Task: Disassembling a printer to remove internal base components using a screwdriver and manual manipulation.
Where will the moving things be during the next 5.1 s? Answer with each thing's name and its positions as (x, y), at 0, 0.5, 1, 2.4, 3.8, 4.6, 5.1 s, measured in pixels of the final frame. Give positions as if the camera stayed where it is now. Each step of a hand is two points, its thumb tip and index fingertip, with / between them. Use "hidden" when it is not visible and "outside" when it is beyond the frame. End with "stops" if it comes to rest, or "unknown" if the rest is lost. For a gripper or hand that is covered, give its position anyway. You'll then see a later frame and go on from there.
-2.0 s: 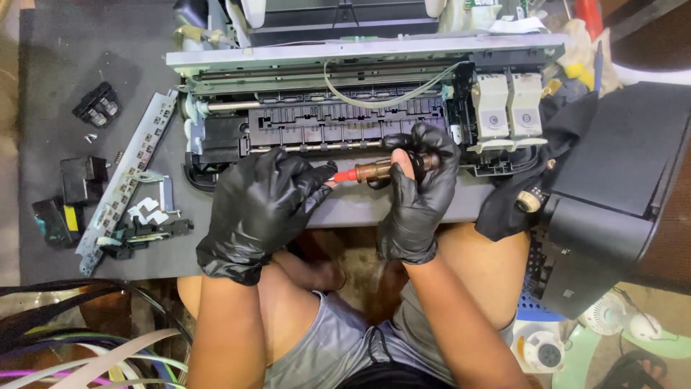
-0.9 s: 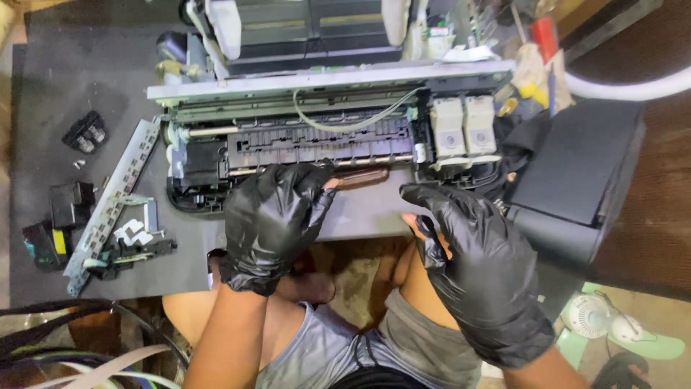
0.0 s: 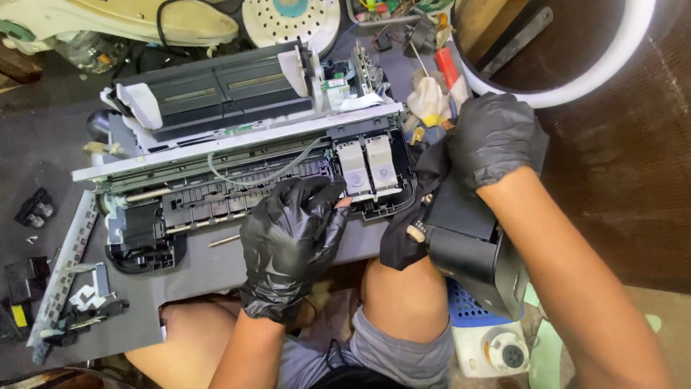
blue pry tool with metal tips: (452, 108) (458, 104) (466, 98) (226, 252) (170, 242) (156, 249) (147, 253)
left hand: (345, 209)/(339, 186) (340, 198)/(338, 178) (340, 201)/(339, 183) (86, 248)/(107, 257) (135, 262)/(140, 245) (119, 269)/(136, 256) (78, 275)/(127, 245)
right hand: (470, 114)/(485, 119) (440, 117)/(463, 113) (476, 74)/(465, 79) (217, 245)/(213, 249) (157, 243)/(169, 237) (145, 252)/(171, 235) (147, 268)/(147, 245)

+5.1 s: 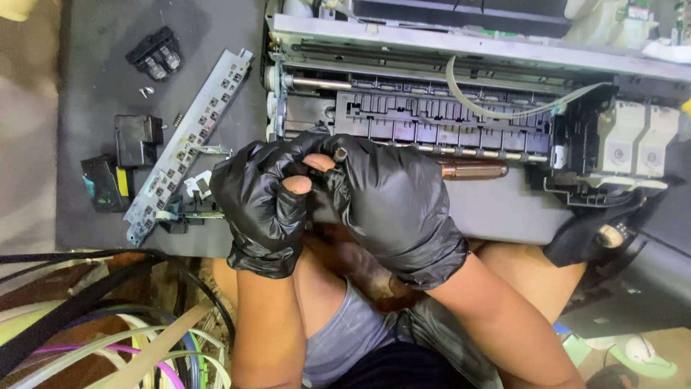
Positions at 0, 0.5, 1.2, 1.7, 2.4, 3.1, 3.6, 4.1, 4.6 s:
blue pry tool with metal tips: (338, 158) (368, 148) (377, 146) (369, 144) (376, 142) (376, 147) (383, 148) (398, 156) (439, 161)
left hand: (310, 170)/(326, 140) (294, 170)/(314, 138) (333, 183)/(327, 138) (325, 181)/(333, 125) (337, 165)/(331, 123) (334, 181)/(320, 142) (300, 155)/(273, 108) (300, 158)/(284, 109) (324, 168)/(326, 145)
right hand: (331, 177)/(340, 147) (352, 159)/(366, 128) (355, 166)/(377, 143) (355, 163)/(369, 121) (354, 163)/(368, 129) (366, 166)/(361, 130) (384, 172)/(370, 142) (389, 157)/(380, 155) (439, 159)/(417, 154)

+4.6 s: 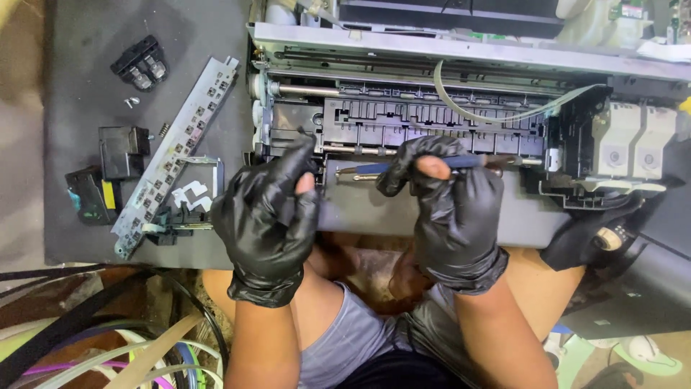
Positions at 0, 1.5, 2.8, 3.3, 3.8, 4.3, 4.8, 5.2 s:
blue pry tool with metal tips: (423, 164) (546, 225) (421, 199) (409, 178) (402, 173) (394, 169) (387, 165) (387, 165)
left hand: (310, 174)/(310, 151) (469, 141)/(472, 123) (399, 162)/(400, 154) (414, 167)/(407, 168) (393, 181)/(398, 167) (388, 189)/(407, 164) (370, 180)/(374, 154) (350, 171)/(354, 153)
right hand: (423, 162)/(401, 158) (634, 250)/(632, 245) (470, 225)/(463, 220) (463, 183)/(481, 179) (420, 180)/(426, 169) (419, 180)/(421, 172) (452, 154)/(458, 155) (433, 159)/(439, 160)

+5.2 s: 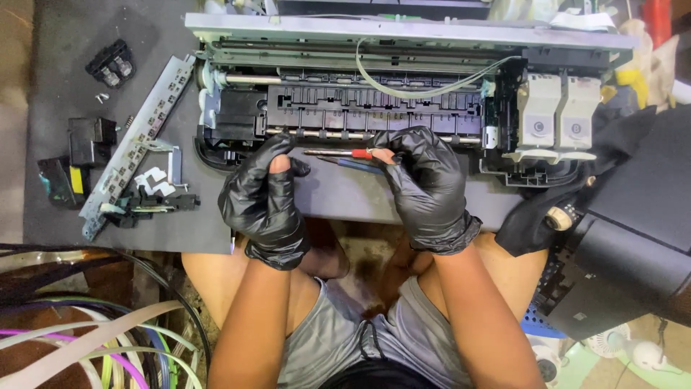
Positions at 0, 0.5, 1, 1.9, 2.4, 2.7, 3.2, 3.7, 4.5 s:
left hand: (282, 155)/(289, 140) (351, 166)/(347, 161) (346, 174)/(339, 158) (340, 176)/(342, 157) (348, 167)/(341, 156) (337, 186)/(330, 164) (323, 181)/(332, 163) (329, 186)/(338, 165) (332, 179)/(327, 162)
right hand: (374, 147)/(379, 146) (368, 155)/(373, 156) (364, 172)/(363, 159) (360, 164)/(364, 159) (360, 162)/(367, 159) (354, 169)/(357, 167) (363, 173)/(370, 162) (354, 173)/(362, 167) (344, 184)/(350, 166)

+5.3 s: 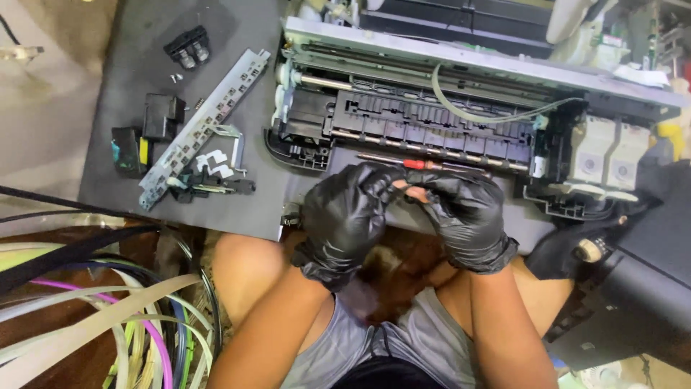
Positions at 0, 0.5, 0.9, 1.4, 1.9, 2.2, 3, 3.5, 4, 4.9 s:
left hand: (388, 191)/(390, 172) (395, 191)/(392, 181) (405, 189)/(392, 191) (275, 139)/(273, 150) (258, 131)/(257, 126) (270, 124)/(271, 116) (254, 121)/(270, 94) (265, 118)/(275, 89) (227, 115)/(267, 97) (286, 142)/(273, 125)
right hand: (403, 192)/(417, 174) (418, 186)/(414, 186) (411, 185)/(414, 182) (411, 181)/(417, 184) (386, 198)/(394, 197) (352, 184)/(365, 184) (359, 108)/(357, 114) (344, 106)/(348, 111) (350, 103)/(353, 103) (361, 126)/(351, 106)

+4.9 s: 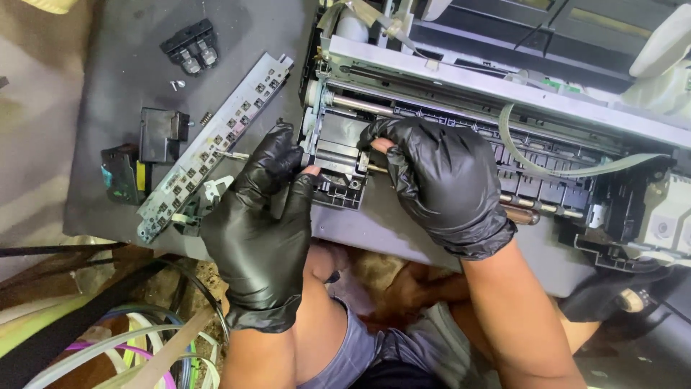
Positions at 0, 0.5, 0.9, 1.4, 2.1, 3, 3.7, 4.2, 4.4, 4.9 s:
left hand: (306, 176)/(292, 158) (310, 167)/(297, 144) (306, 173)/(300, 153) (305, 162)/(287, 144) (306, 170)/(304, 156) (311, 162)/(306, 162) (301, 180)/(299, 158) (342, 168)/(345, 118) (349, 159)/(354, 106) (339, 147)/(349, 108)
right hand: (395, 155)/(388, 134) (387, 157)/(389, 124) (385, 165)/(386, 117) (390, 162)/(390, 114) (406, 135)/(403, 104) (389, 118)/(376, 126) (412, 121)/(395, 110) (455, 168)/(449, 160) (456, 175)/(449, 165) (446, 177)/(444, 162)

